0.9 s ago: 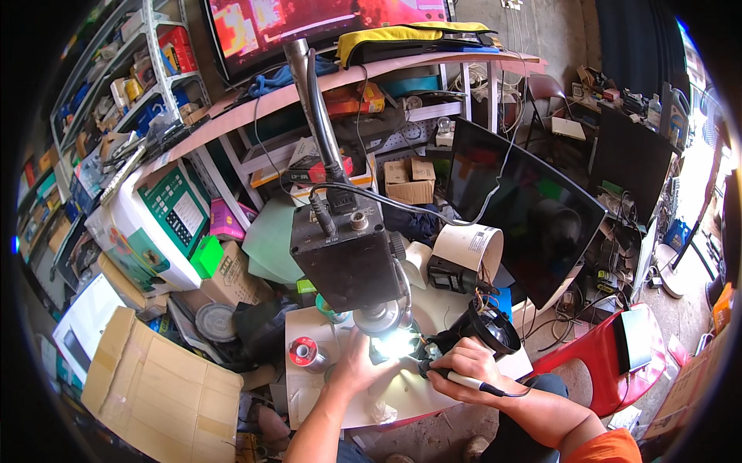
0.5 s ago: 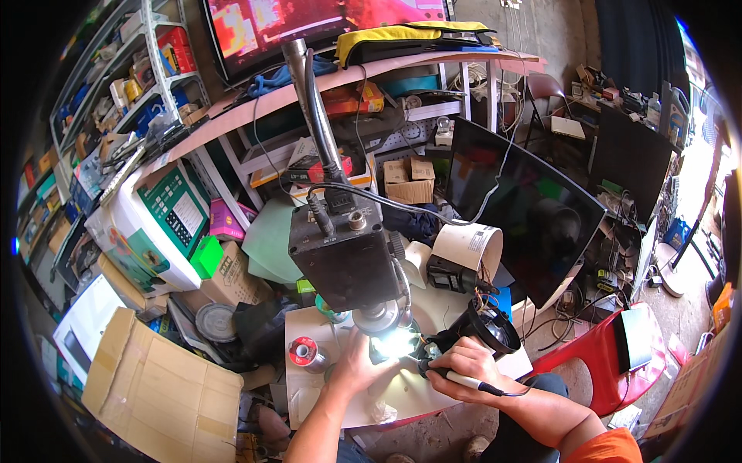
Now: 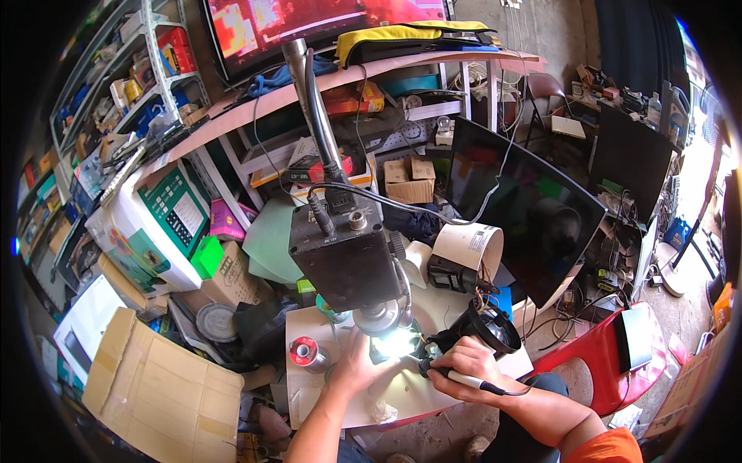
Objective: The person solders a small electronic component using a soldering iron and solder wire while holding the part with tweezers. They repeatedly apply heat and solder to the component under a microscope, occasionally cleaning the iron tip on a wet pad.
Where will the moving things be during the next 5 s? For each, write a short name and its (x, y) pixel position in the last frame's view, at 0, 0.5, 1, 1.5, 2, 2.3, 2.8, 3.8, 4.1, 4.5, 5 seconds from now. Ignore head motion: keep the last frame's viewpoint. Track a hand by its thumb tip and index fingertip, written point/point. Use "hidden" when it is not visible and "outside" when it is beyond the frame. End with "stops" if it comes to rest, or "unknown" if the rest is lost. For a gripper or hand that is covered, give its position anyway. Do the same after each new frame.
soldering iron with white and black handle: (450, 375) (450, 375) (450, 375) (450, 375) (451, 375) (450, 375) (430, 373) hidden hidden hidden hidden
left hand: (400, 361)/(379, 318) (400, 362)/(378, 317) (400, 361)/(380, 319) (400, 361)/(380, 318) (399, 363)/(377, 319) (399, 362)/(377, 319) (371, 354)/(360, 318) (361, 310)/(351, 290) (378, 314)/(369, 294) (381, 319)/(372, 302) (367, 332)/(359, 317)
right hand: (434, 376)/(436, 366) (434, 376)/(438, 366) (435, 375)/(438, 366) (435, 375)/(438, 366) (434, 376)/(437, 366) (434, 375)/(437, 365) (421, 375)/(430, 370) (434, 344)/(443, 336) (451, 328)/(459, 319) (457, 320)/(466, 313) (439, 326)/(449, 317)

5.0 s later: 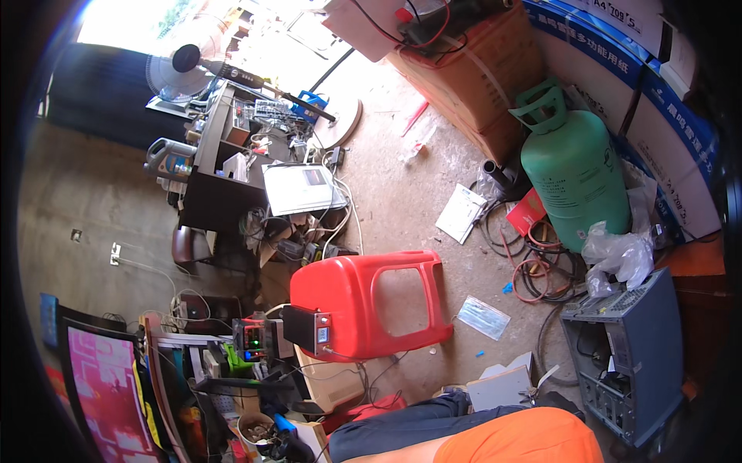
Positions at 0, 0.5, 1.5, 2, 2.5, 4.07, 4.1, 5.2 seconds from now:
soldering iron with white and black handle: hidden hidden outside outside outside (302, 451) (302, 447) (296, 309)
left hand: outside outside outside outside outside (306, 455)/(307, 446) (304, 451)/(305, 442) (306, 307)/(294, 314)
right hand: outside outside outside outside outside (308, 452)/(305, 447) (306, 449)/(303, 443) (378, 404)/(379, 401)

